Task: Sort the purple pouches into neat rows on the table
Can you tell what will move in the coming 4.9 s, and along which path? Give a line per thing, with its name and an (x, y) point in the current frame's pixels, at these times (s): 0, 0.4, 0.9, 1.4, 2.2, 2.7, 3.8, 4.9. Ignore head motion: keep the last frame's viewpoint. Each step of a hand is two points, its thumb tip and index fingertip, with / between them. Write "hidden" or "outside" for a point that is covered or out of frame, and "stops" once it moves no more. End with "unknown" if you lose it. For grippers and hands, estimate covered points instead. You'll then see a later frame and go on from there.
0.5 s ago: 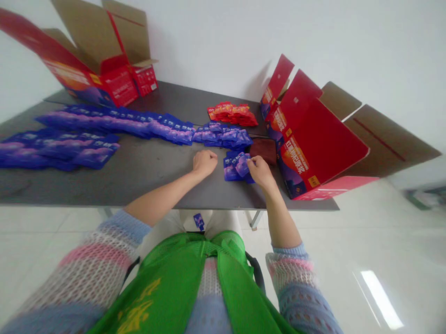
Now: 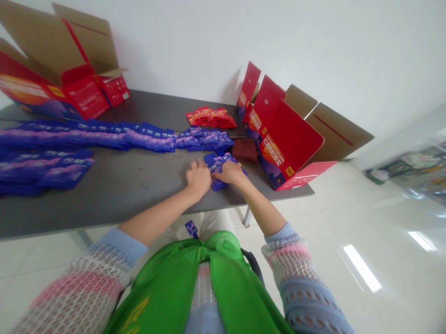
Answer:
stack of purple pouches: (220, 167) (218, 166) (219, 167) (215, 164) (215, 168) (185, 152) (172, 157) (175, 156)
left hand: (204, 171)/(204, 165) (202, 171)/(203, 166) (201, 171)/(203, 166) (198, 168)/(204, 163) (191, 164)/(195, 162) (172, 145)/(189, 151) (154, 144)/(178, 150) (180, 148)/(181, 148)
right hand: (212, 173)/(222, 166) (210, 172)/(221, 168) (211, 174)/(225, 163) (212, 171)/(224, 161) (219, 176)/(225, 173) (179, 147)/(187, 156) (200, 178)/(215, 167) (189, 150)/(192, 150)

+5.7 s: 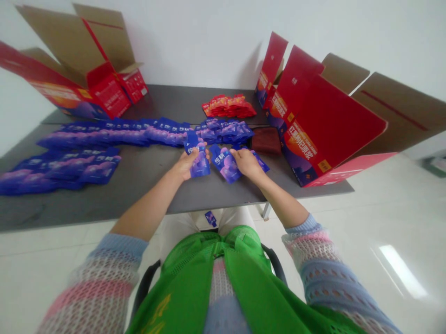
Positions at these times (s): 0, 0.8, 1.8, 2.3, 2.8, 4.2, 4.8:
stack of purple pouches: (197, 158) (199, 153) (195, 154) (201, 155) (201, 155) (203, 153) (205, 154)
left hand: (198, 143)/(205, 145) (195, 133)/(204, 146) (183, 132)/(199, 137) (208, 147)/(207, 142) (196, 142)/(209, 144) (213, 158)/(211, 147) (222, 147)/(213, 133)
right hand: (229, 148)/(231, 162) (223, 192)/(218, 168) (201, 147)/(205, 152) (240, 153)/(249, 148) (233, 146)/(238, 152) (231, 138)/(231, 148) (214, 143)/(221, 141)

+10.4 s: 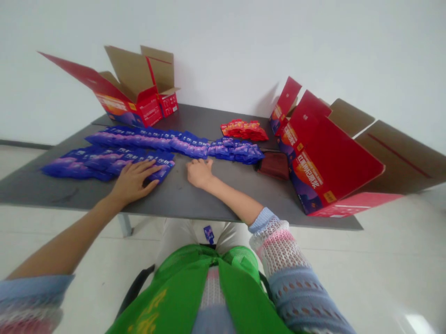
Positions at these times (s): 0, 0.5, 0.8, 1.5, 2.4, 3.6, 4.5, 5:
stack of purple pouches: (252, 153) (252, 153) (252, 153) (252, 153) (252, 153) (265, 152) (257, 141) (236, 162)
left hand: (157, 178)/(162, 166) (159, 180)/(163, 167) (159, 181)/(159, 166) (152, 177)/(148, 164) (230, 144)/(230, 141) (233, 158)/(238, 150) (240, 154)/(246, 148) (235, 160)/(233, 158)
right hand: (190, 170)/(188, 170) (192, 176)/(188, 175) (189, 180)/(183, 176) (237, 150)/(232, 145) (265, 142)/(259, 140) (269, 146)/(270, 151) (262, 135)/(261, 146) (259, 150)/(260, 150)

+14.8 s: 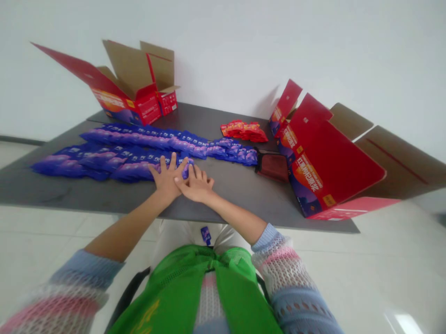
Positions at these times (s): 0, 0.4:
right hand: (175, 178)/(189, 165) (179, 178)/(181, 170)

